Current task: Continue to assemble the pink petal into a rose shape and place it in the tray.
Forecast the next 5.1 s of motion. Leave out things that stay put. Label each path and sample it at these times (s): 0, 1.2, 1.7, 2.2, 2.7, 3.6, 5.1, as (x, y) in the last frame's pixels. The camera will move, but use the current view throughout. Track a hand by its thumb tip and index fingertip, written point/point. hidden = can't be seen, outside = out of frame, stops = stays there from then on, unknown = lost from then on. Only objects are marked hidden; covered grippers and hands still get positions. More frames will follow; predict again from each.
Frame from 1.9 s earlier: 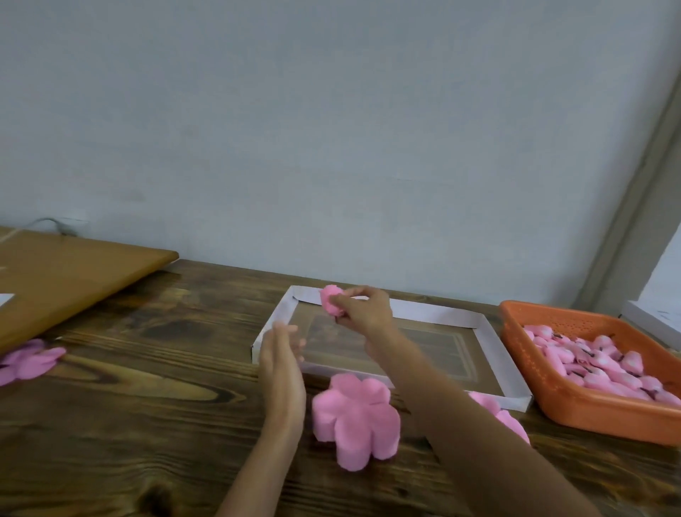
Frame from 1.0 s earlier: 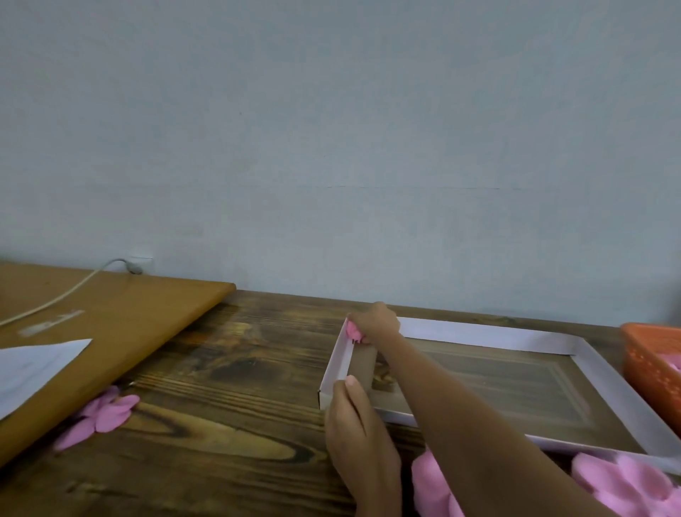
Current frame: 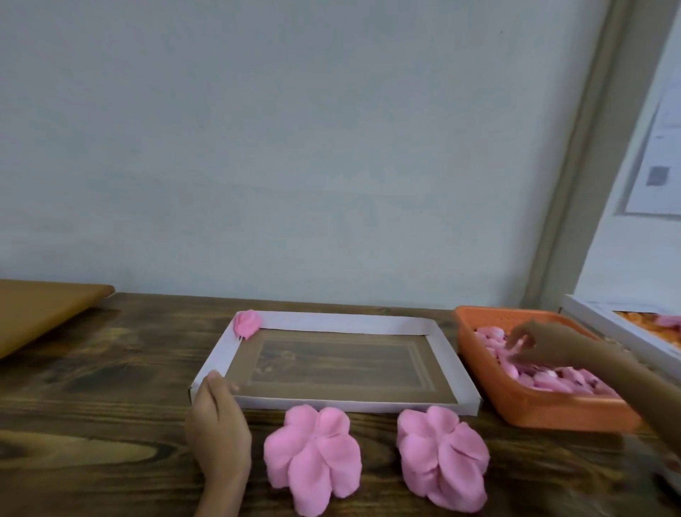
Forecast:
pink rose bud: hidden (344, 385) (333, 390) (342, 376) (340, 377) (330, 372) (314, 382)
pink five-lobed petal sheet: (314, 442) (314, 442) (315, 417) (313, 407) (314, 402) (320, 412) (305, 398)
left hand: (210, 375)/(239, 391) (308, 412)/(298, 409) (308, 387)/(304, 395) (304, 377)/(305, 384) (301, 374)/(301, 372) (314, 377)/(330, 361) (302, 368)/(294, 382)
right hand: (512, 360)/(508, 352) (342, 391)/(332, 383) (327, 402)/(327, 387) (336, 382)/(338, 369) (334, 384)/(335, 372) (319, 387)/(335, 364) (305, 395)/(311, 376)

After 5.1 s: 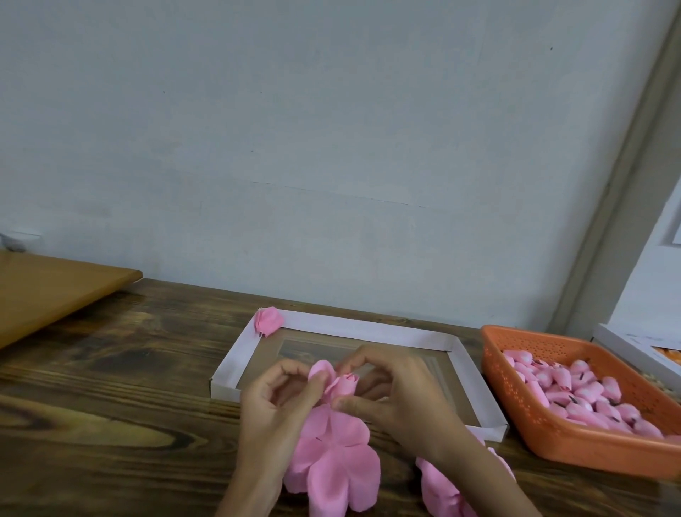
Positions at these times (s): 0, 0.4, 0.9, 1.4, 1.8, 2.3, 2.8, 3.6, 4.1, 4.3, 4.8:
pink rose bud: (342, 387) (346, 370) (342, 348) (344, 356) (351, 352) (354, 355) (351, 341) (314, 320) (316, 320) (323, 323) (338, 334)
pink five-lobed petal sheet: (326, 403) (330, 392) (330, 369) (334, 377) (336, 377) (339, 380) (340, 377) (315, 357) (320, 348) (330, 349) (339, 350)
left hand: (331, 371)/(321, 385) (332, 356)/(327, 362) (324, 334)/(324, 339) (338, 338)/(338, 339) (345, 336)/(343, 334) (347, 349)/(346, 338) (340, 347)/(341, 332) (309, 317)/(315, 331) (313, 318)/(316, 339) (322, 325)/(325, 325) (336, 325)/(342, 322)
right hand: (332, 400)/(339, 381) (336, 383)/(348, 366) (333, 360)/(343, 345) (334, 369)/(348, 356) (336, 364)/(343, 346) (340, 365)/(353, 349) (352, 353)/(364, 338) (326, 382)/(328, 345) (321, 363)/(318, 362) (323, 350)/(325, 348) (343, 335)/(344, 344)

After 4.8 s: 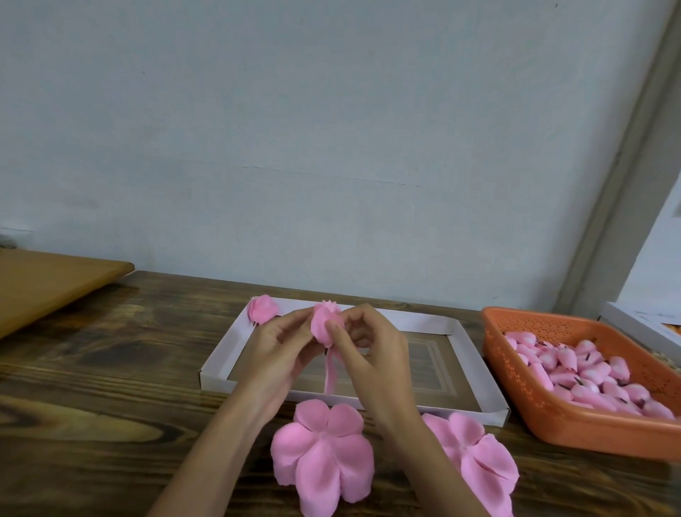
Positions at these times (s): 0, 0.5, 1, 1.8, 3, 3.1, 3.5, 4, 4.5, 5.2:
pink rose bud: (327, 321) (334, 320) (317, 307) (313, 306) (320, 307) (315, 303) (319, 307) (326, 312) (332, 319) (317, 334)
pink five-lobed petal sheet: (328, 337) (334, 335) (323, 336) (320, 327) (327, 324) (322, 321) (328, 320) (326, 319) (330, 323) (316, 338)
left hand: (324, 311)/(332, 308) (327, 318)/(337, 332) (312, 315)/(321, 325) (313, 314)/(325, 309) (317, 313)/(326, 313) (312, 310)/(321, 311) (316, 317)/(322, 303) (328, 318)/(322, 300) (338, 326)/(331, 305) (343, 336)/(347, 322)
right hand: (332, 322)/(333, 331) (332, 324)/(343, 331) (342, 320)/(342, 323) (322, 330)/(321, 328) (357, 307)/(352, 306) (349, 312)/(352, 310) (346, 320)/(358, 312) (336, 321)/(347, 309) (349, 315)/(350, 309) (337, 328)/(338, 323)

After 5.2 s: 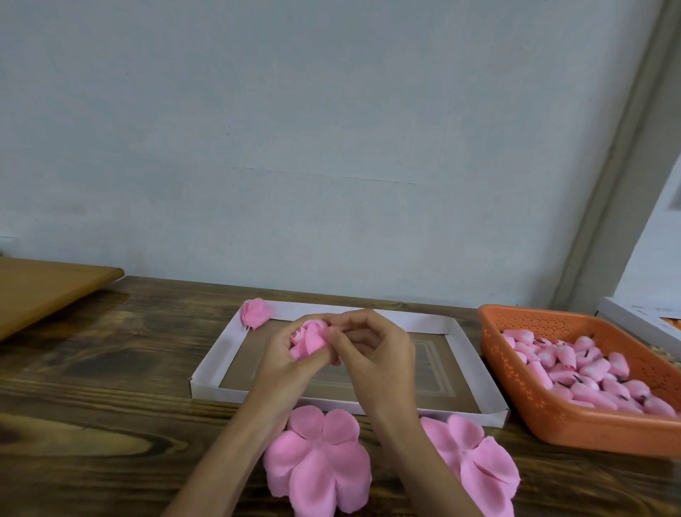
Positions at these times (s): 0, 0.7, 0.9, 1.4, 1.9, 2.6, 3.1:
pink rose bud: (310, 338) (298, 340) (295, 341) (278, 345) (298, 342) (290, 330) (280, 338)
pink five-lobed petal sheet: (309, 342) (298, 343) (295, 344) (276, 344) (296, 341) (289, 330) (278, 337)
left hand: (336, 339)/(341, 325) (328, 343)/(323, 335) (322, 348)/(321, 345) (303, 318)/(291, 326) (320, 319)/(311, 320) (328, 322)/(320, 327) (310, 310)/(307, 325)
right hand: (329, 331)/(331, 327) (312, 338)/(314, 323) (311, 339)/(307, 323) (298, 357)/(310, 336) (293, 359)/(301, 338) (301, 352)/(307, 337) (283, 366)/(288, 334)

